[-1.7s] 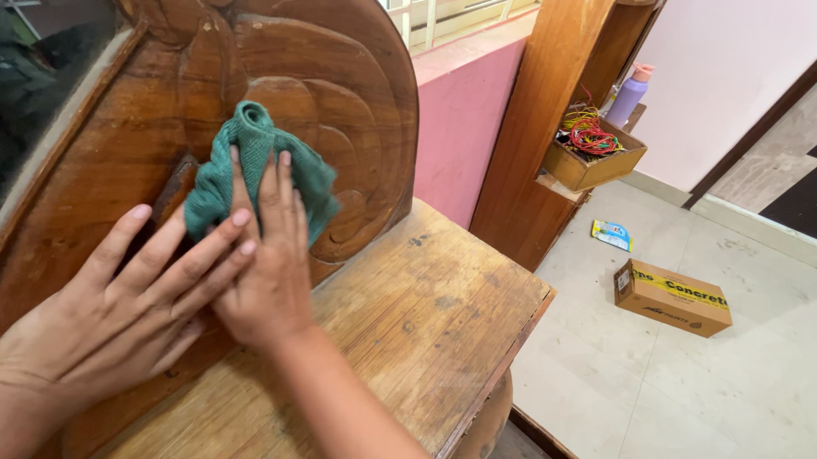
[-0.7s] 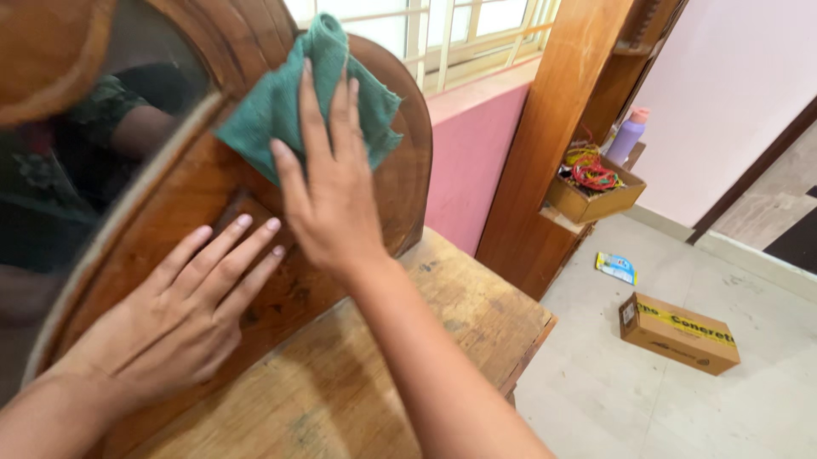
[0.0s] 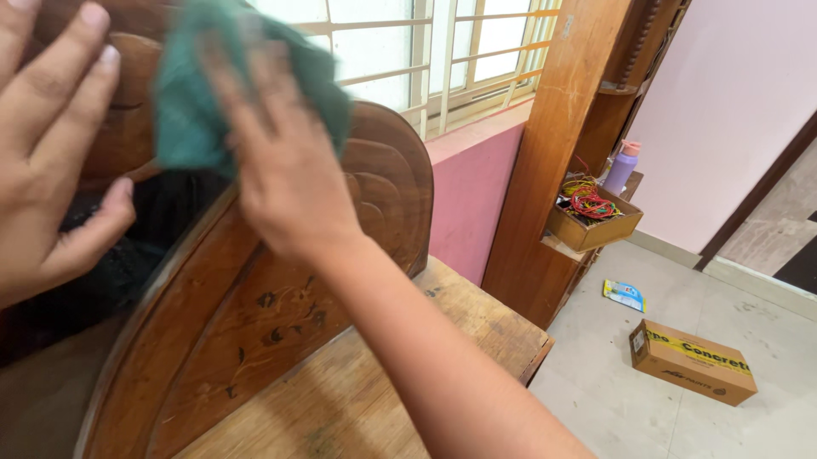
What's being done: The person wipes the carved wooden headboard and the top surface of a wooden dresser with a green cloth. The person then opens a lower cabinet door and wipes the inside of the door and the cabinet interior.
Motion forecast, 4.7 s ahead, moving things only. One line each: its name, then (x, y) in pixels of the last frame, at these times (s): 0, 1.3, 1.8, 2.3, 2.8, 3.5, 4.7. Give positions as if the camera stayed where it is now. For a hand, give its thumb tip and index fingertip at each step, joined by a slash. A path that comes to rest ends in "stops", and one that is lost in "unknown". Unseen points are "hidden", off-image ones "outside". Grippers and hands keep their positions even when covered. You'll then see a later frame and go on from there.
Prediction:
green cloth: (249, 89) (399, 281) (332, 338) (342, 413) (343, 398) (379, 371) (399, 350)
right hand: (240, 132)/(233, 59) (390, 270)/(418, 264) (342, 354)/(344, 299) (375, 388)/(385, 353) (364, 381)/(376, 372) (385, 337)/(382, 313) (454, 271)/(458, 267)

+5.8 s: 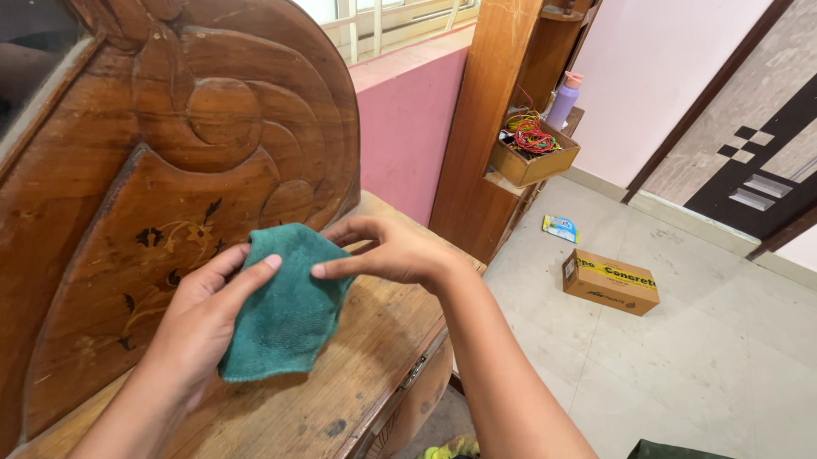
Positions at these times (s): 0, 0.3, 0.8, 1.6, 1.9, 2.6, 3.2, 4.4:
green cloth: (286, 303) (299, 295) (316, 313) (290, 307) (277, 312) (263, 316) (285, 293) (271, 307)
left hand: (272, 258)/(286, 254) (262, 274)/(262, 259) (307, 374)/(281, 316) (304, 358)/(260, 316) (295, 354)/(250, 316) (291, 363)/(238, 327) (300, 337)/(256, 302) (282, 354)/(250, 320)
right hand: (321, 274)/(326, 247) (331, 241)/(334, 235) (289, 331)/(285, 294) (280, 321)/(259, 300) (283, 321)/(254, 298) (267, 328)/(236, 307) (284, 309)/(259, 285) (256, 327)/(244, 302)

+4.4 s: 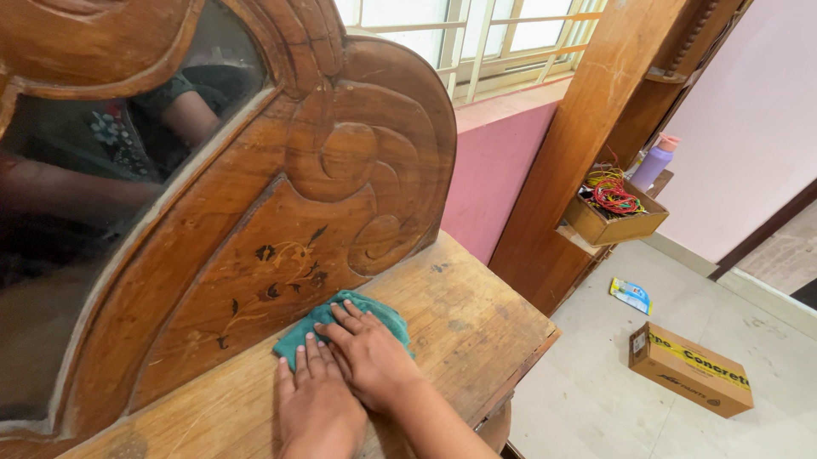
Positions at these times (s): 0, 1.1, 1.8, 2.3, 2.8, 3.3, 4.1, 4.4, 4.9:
green cloth: (345, 331) (379, 315) (378, 304) (390, 300) (392, 295) (407, 278) (417, 284) (434, 261) (445, 252)
left hand: (347, 380)/(322, 339) (378, 363)/(356, 318) (382, 353)/(357, 306) (388, 353)/(368, 299) (391, 347)/(371, 294) (402, 327)/(389, 272) (414, 325)/(399, 283) (426, 305)/(417, 257) (441, 298)/(430, 248)
right hand: (332, 350)/(323, 323) (373, 333)/(362, 306) (375, 319)/(362, 293) (392, 316)/(379, 288) (385, 307)/(377, 280) (406, 290)/(400, 259) (406, 296)/(403, 272) (425, 269)/(425, 244) (435, 264)/(433, 235)

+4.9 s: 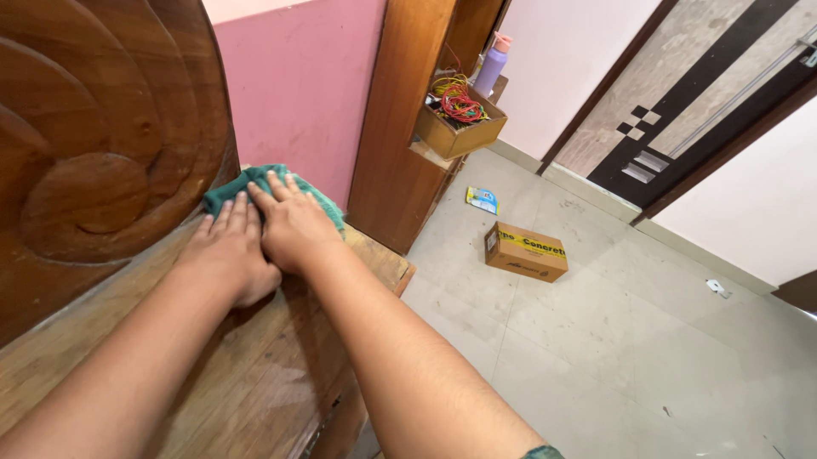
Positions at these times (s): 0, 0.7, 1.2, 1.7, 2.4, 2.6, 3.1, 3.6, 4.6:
green cloth: (272, 201) (150, 317) (273, 225) (260, 245) (248, 254) (297, 223) (259, 264) (225, 288) (227, 317)
left hand: (273, 262)/(250, 199) (186, 375)/(111, 324) (274, 289)/(240, 222) (262, 308)/(231, 244) (262, 316)/(217, 258) (300, 277)/(265, 220) (267, 330)/(225, 268) (251, 342)/(191, 287) (242, 384)/(190, 321)
right hand: (260, 219)/(252, 181) (137, 346)/(111, 297) (258, 240)/(249, 202) (246, 263)/(238, 221) (233, 277)/(221, 237) (278, 237)/(273, 202) (244, 288)/(231, 245) (216, 310)/(199, 266) (213, 344)/(195, 295)

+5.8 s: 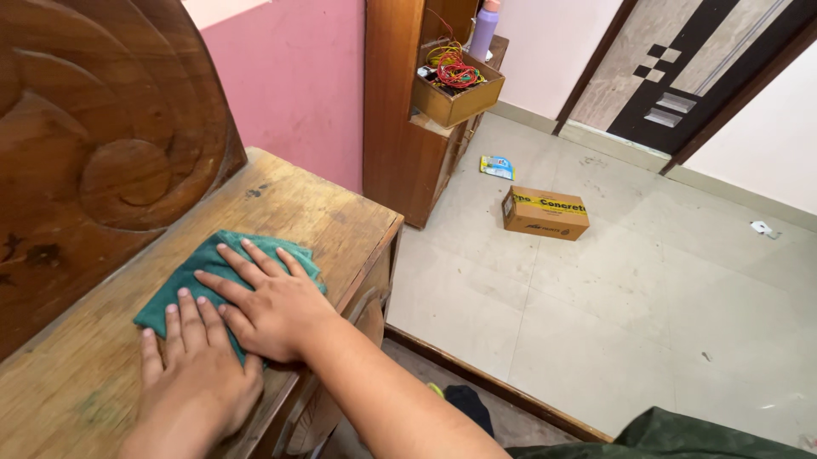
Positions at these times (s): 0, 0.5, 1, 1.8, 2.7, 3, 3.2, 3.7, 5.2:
green cloth: (230, 288) (278, 232) (289, 237) (315, 201) (246, 287) (286, 245) (331, 208) (324, 223) (345, 209)
left hand: (252, 347)/(197, 297) (292, 280)/(251, 233) (299, 287)/(263, 238) (321, 247)/(288, 199) (260, 345)/(214, 293) (299, 297)/(260, 243) (334, 258)/(304, 208) (321, 271)/(302, 218) (327, 253)/(320, 199)
right hand: (223, 310)/(202, 271) (271, 248)/(257, 215) (280, 256)/(269, 220) (306, 217)/(296, 185) (242, 317)/(226, 273) (282, 266)/(269, 229) (324, 229)/(313, 196) (318, 240)/(315, 203) (333, 215)/(338, 180)

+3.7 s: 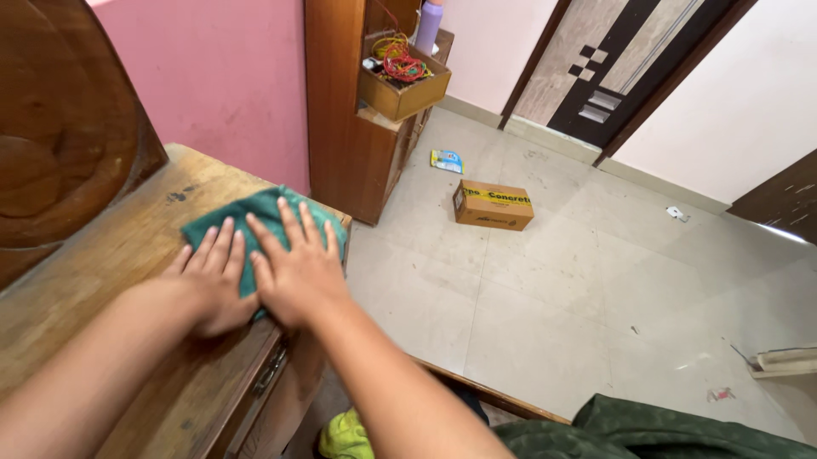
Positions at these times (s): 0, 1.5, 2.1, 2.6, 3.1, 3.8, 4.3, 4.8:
green cloth: (263, 236) (288, 220) (192, 324) (292, 230) (171, 315) (211, 240) (220, 227) (150, 267)
left hand: (261, 288)/(239, 231) (269, 268)/(260, 209) (122, 274)/(103, 263) (130, 270)/(103, 257) (141, 270)/(104, 256) (135, 268)/(106, 259) (123, 271)/(80, 248) (131, 269)/(70, 240)
right hand: (254, 256)/(251, 215) (273, 228)/(278, 190) (164, 362)/(167, 293) (269, 241)/(289, 194) (144, 360)/(139, 293) (186, 267)/(203, 211) (194, 246)/(209, 198) (120, 305)/(101, 254)

